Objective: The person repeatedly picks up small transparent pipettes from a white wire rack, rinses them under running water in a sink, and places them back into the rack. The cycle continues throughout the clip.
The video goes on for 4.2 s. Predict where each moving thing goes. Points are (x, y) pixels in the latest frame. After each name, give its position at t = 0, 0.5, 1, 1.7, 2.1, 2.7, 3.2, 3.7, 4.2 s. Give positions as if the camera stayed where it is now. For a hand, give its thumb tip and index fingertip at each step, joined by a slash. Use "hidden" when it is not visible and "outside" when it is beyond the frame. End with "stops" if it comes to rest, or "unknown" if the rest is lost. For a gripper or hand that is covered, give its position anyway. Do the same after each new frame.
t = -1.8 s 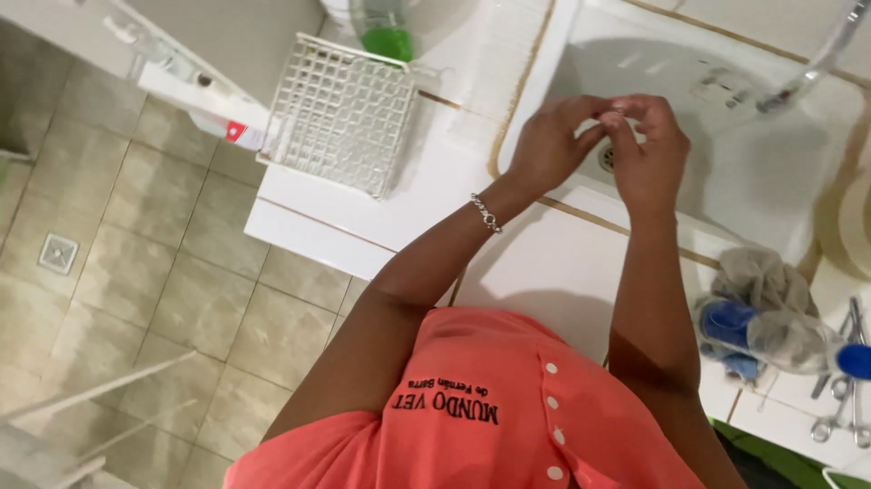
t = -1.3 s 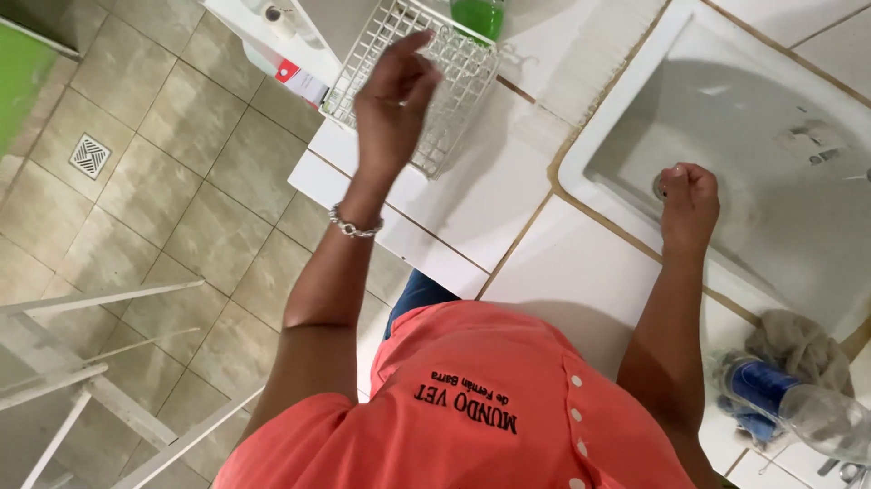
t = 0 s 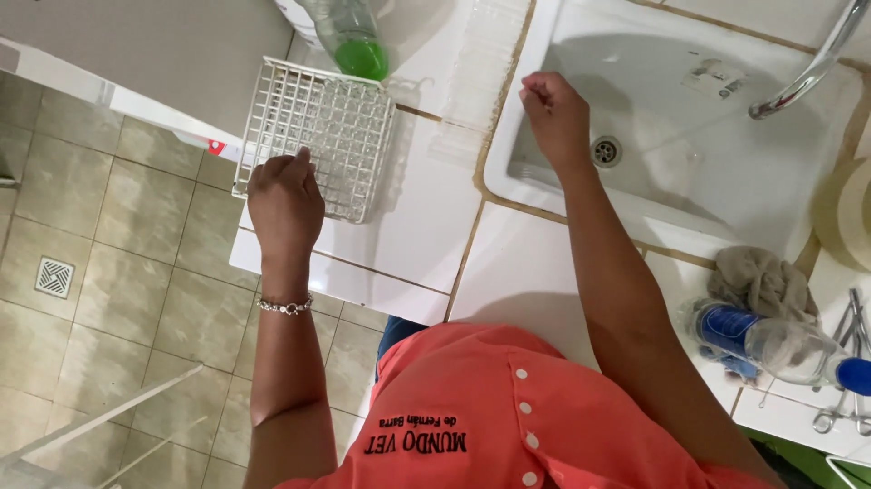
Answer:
small clear test tube: hidden (506, 63) (658, 133) (702, 125) (711, 123) (713, 126) (715, 126) (717, 108) (728, 111)
left hand: (304, 166)/(307, 149) (338, 161)/(335, 144) (549, 172)/(553, 157) (676, 138)/(694, 124) (690, 132)/(696, 129) (717, 118)/(728, 111) (715, 115)/(727, 109) (608, 133)/(605, 140) (602, 137)/(595, 145)
right hand: (527, 93)/(525, 84) (514, 63)/(516, 46) (642, 134)/(664, 123) (712, 123)/(756, 110) (726, 118)/(766, 109) (704, 139)/(716, 128) (700, 131)/(697, 133) (698, 118)/(739, 96) (706, 120)/(765, 101)

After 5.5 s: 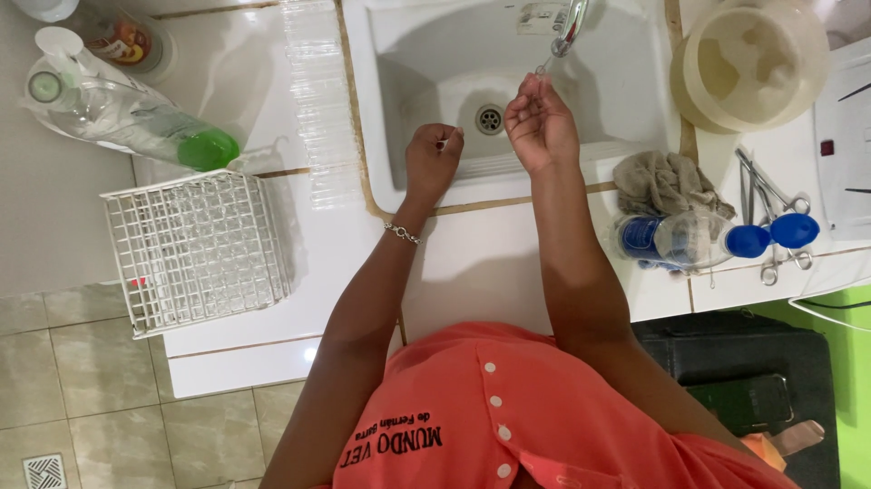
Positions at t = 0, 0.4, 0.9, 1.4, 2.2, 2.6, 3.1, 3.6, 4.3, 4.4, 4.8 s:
small clear test tube: (540, 73) (540, 75) (492, 75) (457, 98) (458, 121) (361, 164) (120, 324) (179, 295) hidden hidden hidden
left hand: (458, 131)/(457, 142) (458, 131)/(458, 141) (455, 131)/(457, 143) (460, 109)/(455, 93) (454, 122)/(455, 115) (368, 170)/(355, 151) (128, 322)/(106, 317) (176, 301)/(163, 292) (268, 212)/(262, 192) (298, 162)/(289, 137) (282, 95)/(278, 71)
right hand: (543, 77)/(538, 77) (542, 78)/(540, 72) (484, 81)/(513, 50) (467, 105)/(483, 70) (509, 116)/(525, 98) (482, 124)/(485, 124) (480, 134)/(479, 136) (475, 137)/(474, 138) (364, 106)/(360, 97) (348, 91)/(344, 77) (333, 81)/(332, 77)

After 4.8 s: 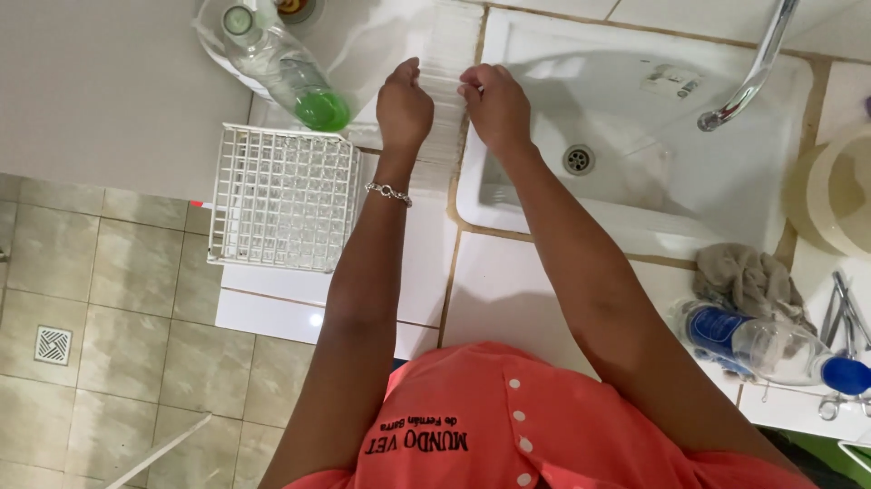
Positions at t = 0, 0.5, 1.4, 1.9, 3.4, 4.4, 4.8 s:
small clear test tube: (456, 84) (583, 127) (669, 140) (641, 130) (689, 150) (677, 156) (630, 135)
left hand: (410, 83)/(413, 58) (583, 125)/(590, 101) (673, 149)/(671, 147) (640, 116)/(637, 114) (690, 146)/(693, 137) (679, 131)/(675, 110) (630, 125)/(626, 122)
right hand: (465, 84)/(464, 80) (586, 139)/(588, 132) (656, 163)/(659, 149) (691, 167)/(686, 154) (693, 166)/(680, 159) stops

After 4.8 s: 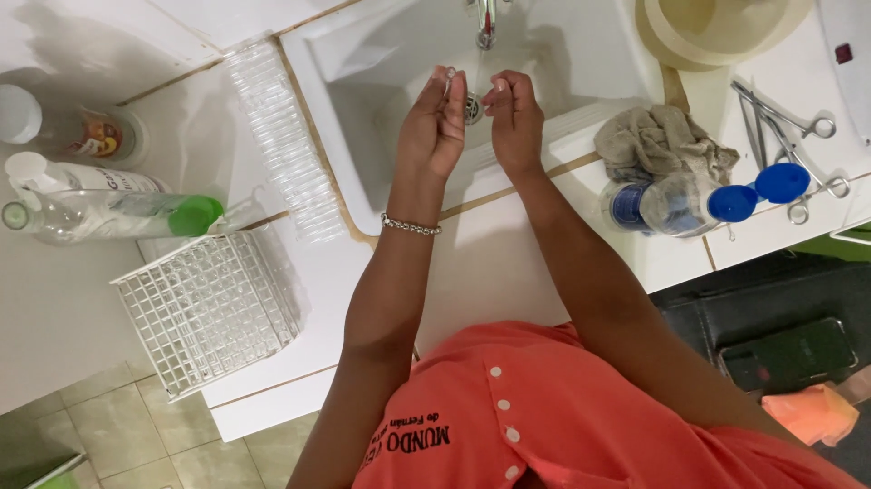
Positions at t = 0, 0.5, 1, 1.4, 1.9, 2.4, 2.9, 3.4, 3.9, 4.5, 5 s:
small clear test tube: (449, 83) (448, 91) (475, 86) (487, 75) (487, 83) (419, 133) (397, 131) (348, 176) (142, 396) (180, 372) (208, 355)
left hand: (441, 76)/(442, 73) (440, 84)/(443, 78) (462, 78)/(456, 73) (487, 72)/(479, 60) (481, 67)/(469, 42) (414, 124)/(415, 116) (390, 137)/(387, 111) (358, 192)/(345, 185) (142, 402)/(133, 392) (182, 380)/(171, 370) (212, 370)/(200, 356)
right hand: (503, 82)/(493, 84) (501, 82)/(492, 84) (502, 85)/(492, 86) (501, 84)/(492, 86) (501, 87)/(491, 87) (409, 143)/(405, 119) (410, 119)/(404, 115) (410, 155)/(409, 156) (407, 173)/(406, 174) stops

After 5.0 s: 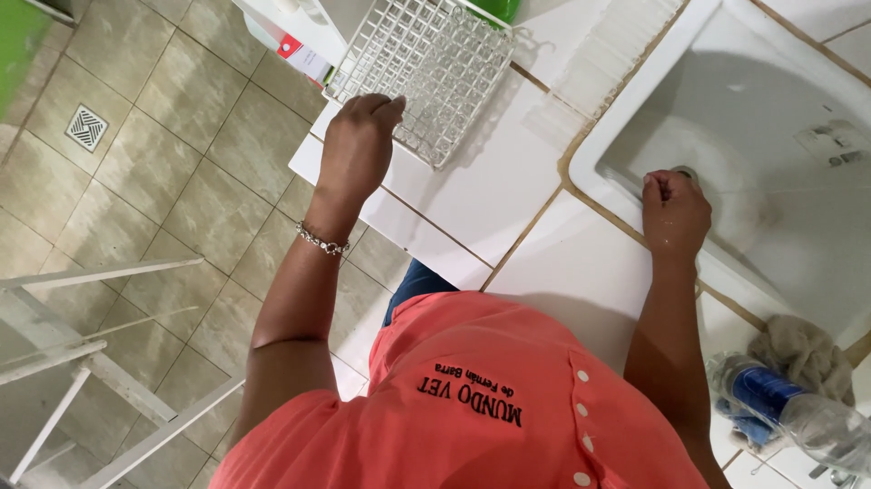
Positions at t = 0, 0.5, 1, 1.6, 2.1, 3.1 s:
small clear test tube: hidden hidden hidden (692, 9) (807, 194) (811, 196)
left hand: (390, 120)/(399, 101) (551, 130)/(531, 77) (675, 42)/outside (716, 37)/outside (795, 188)/(771, 193) (813, 204)/(815, 188)
right hand: (654, 182)/(650, 181) (655, 182)/(650, 180) (659, 181)/(656, 178) (682, 179)/(683, 173) (810, 200)/(814, 193) (809, 205)/(815, 194)

